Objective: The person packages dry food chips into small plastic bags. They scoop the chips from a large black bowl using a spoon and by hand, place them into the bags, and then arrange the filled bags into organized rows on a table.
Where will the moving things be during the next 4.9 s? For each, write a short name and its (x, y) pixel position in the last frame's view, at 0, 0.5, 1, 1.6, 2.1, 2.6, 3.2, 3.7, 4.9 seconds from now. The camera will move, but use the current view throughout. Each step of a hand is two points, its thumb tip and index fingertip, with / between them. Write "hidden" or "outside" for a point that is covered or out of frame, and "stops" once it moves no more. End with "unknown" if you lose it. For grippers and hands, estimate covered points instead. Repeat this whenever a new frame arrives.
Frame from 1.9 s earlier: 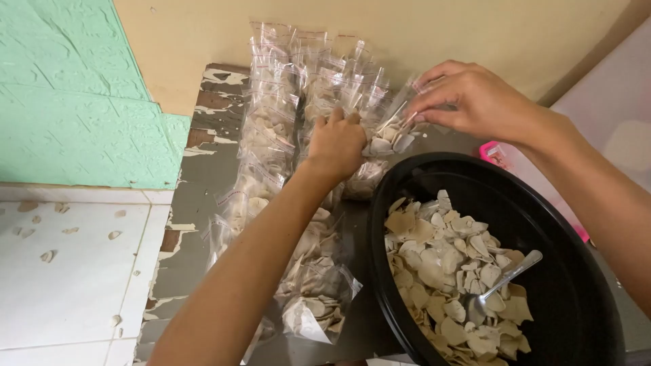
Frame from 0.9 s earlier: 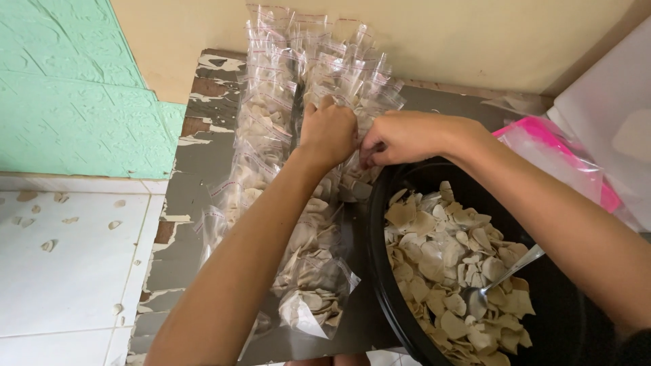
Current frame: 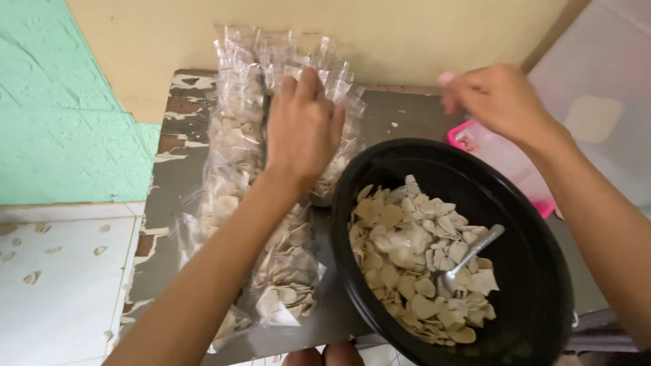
small clear zip bag: hidden hidden (516, 155) (524, 164) (531, 140) (426, 152) (429, 166) (434, 152) (495, 139)
left hand: (345, 104)/(324, 127) (464, 234)/(462, 228) (439, 227)/(442, 219) (441, 225)/(442, 220) (485, 151)/(459, 151) (411, 156)/(409, 155) (439, 165)/(413, 178) (440, 160)/(414, 185) (522, 183)/(444, 130)
right hand: (443, 78)/(446, 114) (554, 173)/(545, 166) (512, 152)/(511, 155) (539, 165)/(534, 165) (570, 130)/(566, 122) (469, 179)/(450, 172) (447, 179)/(446, 157) (423, 188)/(427, 167) (512, 154)/(496, 141)

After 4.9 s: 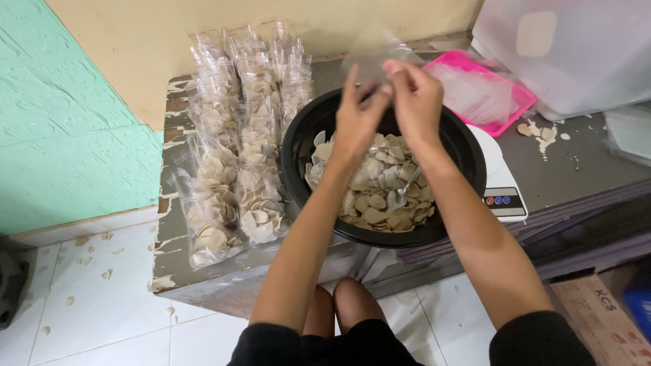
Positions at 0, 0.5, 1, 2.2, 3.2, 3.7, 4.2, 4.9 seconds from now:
small clear zip bag: (378, 61) (344, 78) (358, 77) (350, 100) (319, 127) (315, 128) (317, 132) (315, 134)
metal spoon: (405, 188) (405, 188) (405, 188) (405, 188) (406, 191) (374, 173) (389, 169) (413, 163)
left hand: (391, 87)/(351, 66) (324, 75)/(324, 57) (362, 85)/(376, 81) (336, 74)/(320, 47) (284, 112)/(275, 94) (279, 112)/(275, 95) (281, 112)/(278, 98) (279, 114)/(277, 100)
right hand: (395, 70)/(384, 63) (381, 83)/(365, 74) (382, 83)/(372, 59) (356, 99)/(335, 83) (419, 175)/(414, 180) (409, 179)/(391, 171) (343, 198)/(360, 198) (359, 179)/(389, 181)

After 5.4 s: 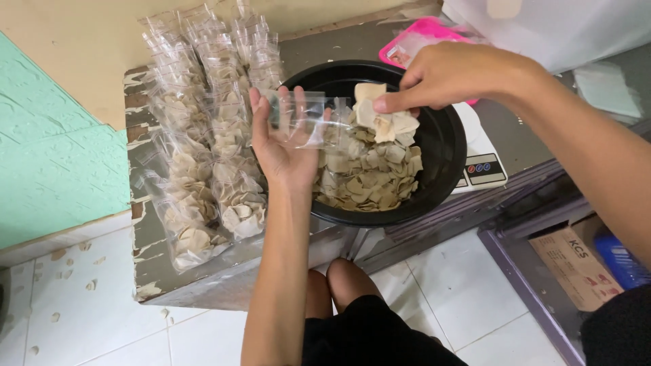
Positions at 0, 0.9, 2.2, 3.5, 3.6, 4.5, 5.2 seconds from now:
small clear zip bag: (310, 120) (336, 125) (330, 130) (325, 130) (311, 128) (297, 128) (296, 128)
metal spoon: (409, 104) (370, 109) (364, 119) (356, 122) (380, 103) (435, 112) (430, 120)
left hand: (269, 102)/(253, 89) (304, 110)/(301, 100) (290, 121)/(294, 102) (284, 123)/(295, 106) (270, 120)/(283, 104) (252, 122)/(258, 102) (252, 120)/(257, 101)
right hand: (372, 108)/(433, 118) (364, 110)/(400, 119) (385, 111)/(379, 118) (379, 109)/(368, 122) (406, 89)/(408, 109) (384, 156)/(401, 148) (358, 187)/(412, 168)

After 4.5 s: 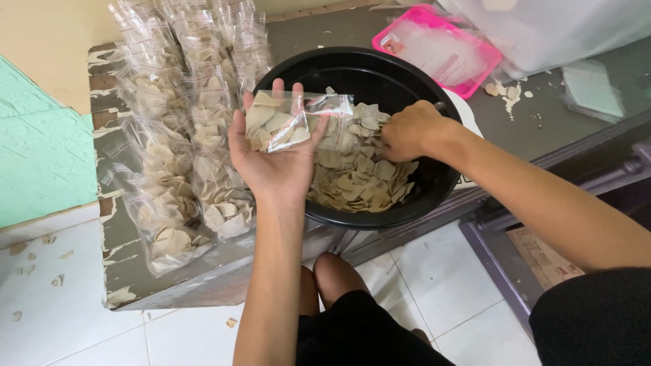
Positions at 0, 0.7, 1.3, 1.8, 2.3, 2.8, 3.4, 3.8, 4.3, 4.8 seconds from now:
metal spoon: (437, 108) (434, 116) (435, 122) (417, 132) (396, 131) (398, 134) (401, 139) (374, 110) (313, 107) (332, 129)
right hand: (380, 152)/(397, 144) (355, 186)/(410, 166) (357, 190)/(403, 169) (389, 165)/(381, 166) (361, 167)/(370, 171) (318, 197)/(360, 184) (373, 144)/(398, 160) (327, 119)/(399, 116) (315, 116)/(370, 113) (363, 118)/(374, 129)

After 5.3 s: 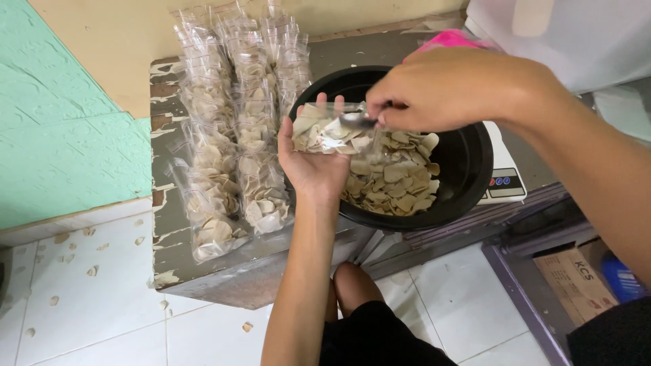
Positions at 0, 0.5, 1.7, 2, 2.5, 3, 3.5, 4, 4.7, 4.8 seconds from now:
small clear zip bag: (332, 130) (330, 129) (347, 123) (377, 122) (404, 113) (424, 114) (506, 92) (497, 107) (490, 126) (490, 126)
metal spoon: (370, 122) (356, 135) (418, 179) stops
left hand: (289, 120)/(304, 102) (293, 117)/(303, 101) (301, 126)/(308, 107) (338, 126)/(329, 109) (382, 125)/(386, 108) (399, 132)/(405, 106) (355, 140)/(342, 126) (357, 138)/(342, 122) (351, 141)/(344, 128) (350, 142)/(344, 129)
right hand: (384, 119)/(397, 134) (371, 131)/(378, 147) (429, 106)/(411, 93) (395, 130)/(385, 115) (426, 85)/(413, 80) (437, 96)/(426, 91) (525, 66)/(519, 67) (509, 95)/(503, 98) (523, 103)/(518, 101) (532, 103)/(530, 103)

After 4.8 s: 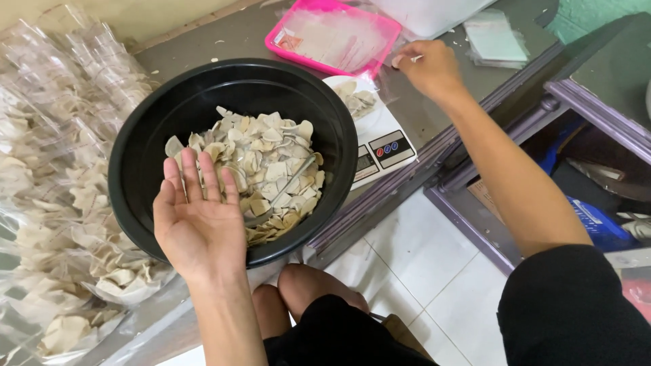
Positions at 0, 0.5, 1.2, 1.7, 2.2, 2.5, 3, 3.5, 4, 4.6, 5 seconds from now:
metal spoon: (285, 187) (285, 187) (285, 187) (262, 213) (252, 192) (223, 142) (252, 110) (237, 111) (268, 95) (317, 93) (327, 93)
left hand: (169, 182)/(169, 161) (170, 186)/(168, 165) (164, 191)/(168, 159) (93, 223)/(99, 188) (75, 236)/(84, 193) (75, 237)/(81, 194) (72, 240)/(82, 196) (70, 239)/(79, 196) (68, 242)/(81, 196) (67, 244)/(79, 201) (67, 244)/(78, 202)
right hand: (395, 58)/(396, 58) (409, 56)/(407, 62) (311, 72)/(302, 69) (279, 196)/(281, 186) (276, 197)/(278, 195) (248, 136)/(258, 140) (186, 163)/(223, 138) (150, 156)/(215, 145) (193, 147)/(242, 134) (262, 128)/(288, 124) (269, 129)/(295, 116)

